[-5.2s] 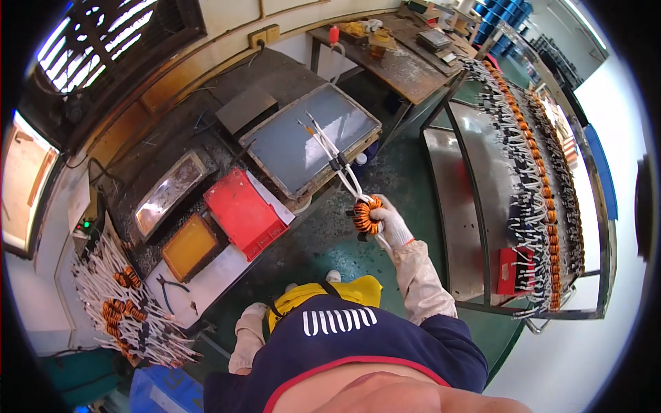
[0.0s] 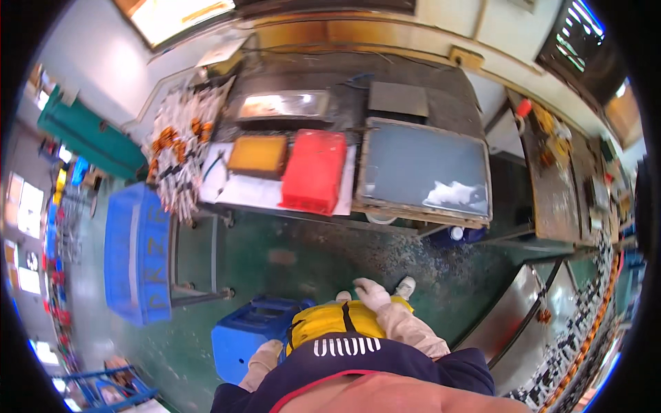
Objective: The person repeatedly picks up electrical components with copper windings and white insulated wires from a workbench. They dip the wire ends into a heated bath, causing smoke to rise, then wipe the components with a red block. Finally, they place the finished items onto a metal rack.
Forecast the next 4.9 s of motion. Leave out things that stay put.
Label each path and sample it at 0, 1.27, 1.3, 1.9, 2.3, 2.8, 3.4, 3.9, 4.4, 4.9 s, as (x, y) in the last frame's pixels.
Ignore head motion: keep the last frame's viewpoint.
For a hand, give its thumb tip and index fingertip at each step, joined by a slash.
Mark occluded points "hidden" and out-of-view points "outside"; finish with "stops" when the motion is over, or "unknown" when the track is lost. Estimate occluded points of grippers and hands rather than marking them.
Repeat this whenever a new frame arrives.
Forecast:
copper-wound toroidal coil with white leads: hidden (180, 156) (180, 156) (188, 154) (191, 153) (180, 158) (178, 169) (260, 171) (292, 160) (295, 160)
right hand: (359, 289)/(357, 283) (312, 201)/(304, 197) (312, 199)/(304, 195) (273, 192)/(271, 186) (278, 205)/(278, 198) (270, 204)/(270, 197) (251, 195)/(248, 185) (279, 193)/(282, 150) (312, 181)/(326, 159) (312, 181)/(327, 161)

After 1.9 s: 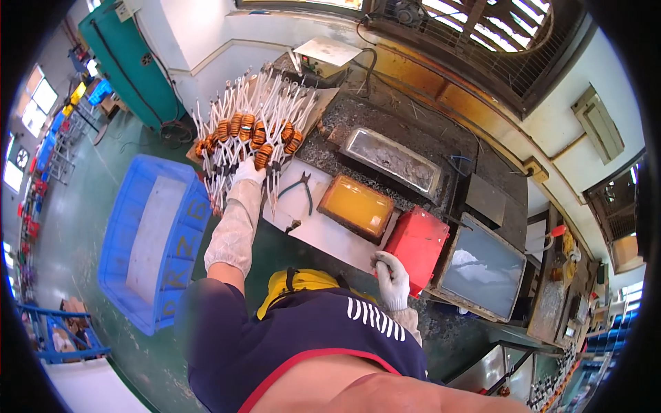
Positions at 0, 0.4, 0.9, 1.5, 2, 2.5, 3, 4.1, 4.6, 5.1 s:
copper-wound toroidal coil with white leads: (262, 156) (264, 154) (260, 163) (290, 205) (408, 265) (430, 258) stops
left hand: (265, 168)/(252, 158) (273, 164)/(259, 155) (266, 174)/(255, 164) (295, 216)/(289, 195) (400, 260)/(409, 251) (409, 255)/(419, 247) (403, 196)/(407, 189) (402, 208)/(403, 202) (392, 202)/(391, 198) (394, 202)/(389, 194)
right hand: (380, 264)/(378, 255) (376, 274)/(375, 265) (371, 272)/(370, 264) (370, 268)/(370, 257) (397, 275)/(420, 241) (418, 265)/(436, 251) stops

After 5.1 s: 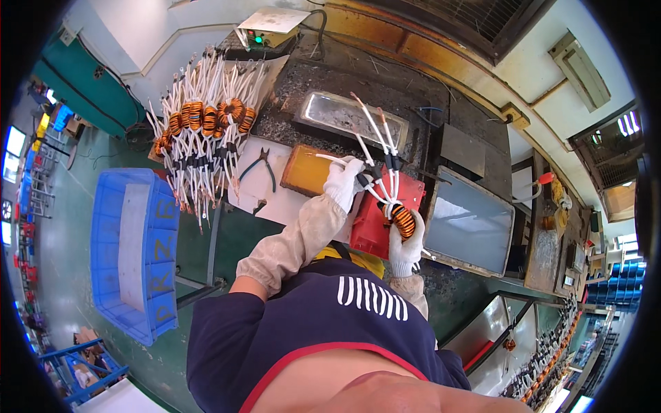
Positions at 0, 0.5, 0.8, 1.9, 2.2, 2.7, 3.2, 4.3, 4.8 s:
left hand: (359, 166)/(354, 158) (376, 146)/(383, 139) (370, 135)/(377, 149) (315, 148)/(319, 145) (340, 149)/(339, 146) (358, 172)/(360, 169) (368, 162)/(366, 151) (348, 117)/(351, 132) (332, 159)/(337, 168)

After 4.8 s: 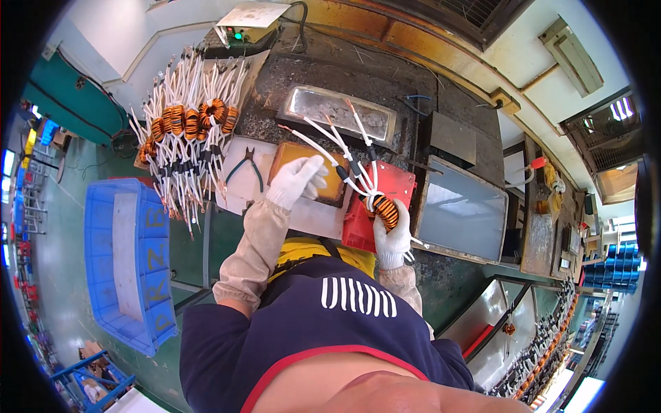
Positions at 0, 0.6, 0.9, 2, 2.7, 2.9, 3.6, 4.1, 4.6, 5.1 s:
copper-wound toroidal coil with white leads: (384, 211) (384, 210) (382, 208) (391, 208) (388, 201) (388, 200) (392, 210) (392, 211) (391, 211) (392, 194)
left hand: (317, 156)/(324, 164) (328, 130)/(344, 136) (313, 148)/(327, 160) (330, 190)/(337, 180) (326, 194)/(332, 184) (326, 194)/(332, 185) (333, 176)/(343, 181) (336, 174)/(350, 178) (336, 175)/(350, 180) (362, 152)/(363, 155)
right hand: (379, 218)/(396, 201) (378, 217)/(398, 200) (377, 215)/(394, 197) (395, 217)/(391, 193) (391, 207)/(384, 184) (390, 207)/(384, 184) (394, 217)/(394, 193) (393, 218)/(395, 194) (393, 218)/(395, 194) (392, 201)/(399, 179)

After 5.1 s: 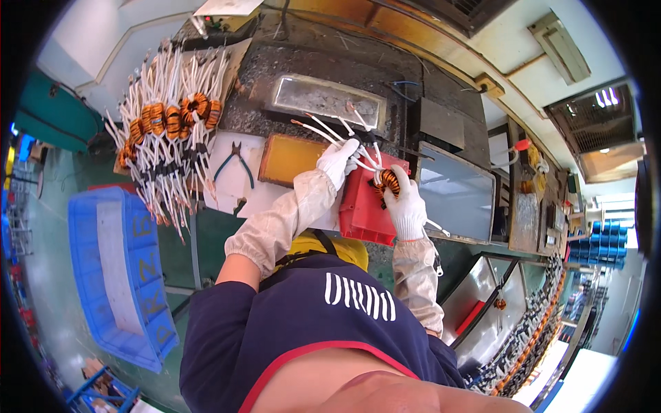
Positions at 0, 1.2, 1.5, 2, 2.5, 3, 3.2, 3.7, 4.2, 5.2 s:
copper-wound toroidal coil with white leads: (387, 183) (384, 162) (384, 161) (384, 160) (383, 160) (384, 160) (384, 160) (385, 160) (385, 169) (395, 202)
left hand: (355, 142)/(356, 144) (365, 127)/(365, 126) (365, 126)/(363, 128) (365, 125)/(362, 130) (365, 125)/(363, 130) (365, 128)/(362, 131) (365, 126)/(363, 132) (365, 126)/(362, 132) (367, 132)/(364, 136) (394, 155)/(388, 142)
right hand: (388, 190)/(395, 168) (387, 167)/(395, 150) (387, 167)/(394, 150) (389, 165)/(397, 147) (390, 165)/(397, 148) (389, 165)/(395, 150) (389, 165)/(395, 149) (389, 165)/(394, 149) (386, 173)/(395, 158) (387, 209)/(413, 197)

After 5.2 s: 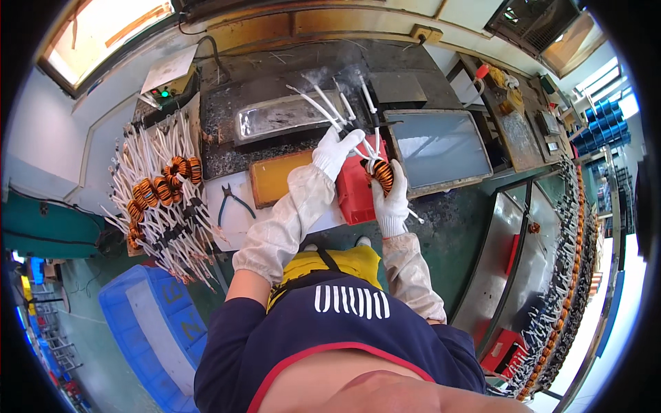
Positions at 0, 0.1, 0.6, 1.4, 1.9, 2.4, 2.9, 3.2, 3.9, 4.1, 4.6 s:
left hand: (360, 133)/(351, 125) (363, 144)/(358, 137) (287, 232)/(285, 229) (265, 298)/(262, 293) (273, 272)/(271, 275) (270, 271)/(269, 275) (272, 269)/(271, 274) (272, 270)/(271, 274) (273, 272)/(271, 276) stops
right hand: (377, 183)/(395, 162) (378, 184)/(400, 167) (380, 186)/(402, 173) (385, 182)/(407, 170) (386, 182)/(409, 172) (387, 182)/(409, 173) (388, 183)/(410, 173) (388, 183)/(410, 173) (385, 184)/(407, 173) stops

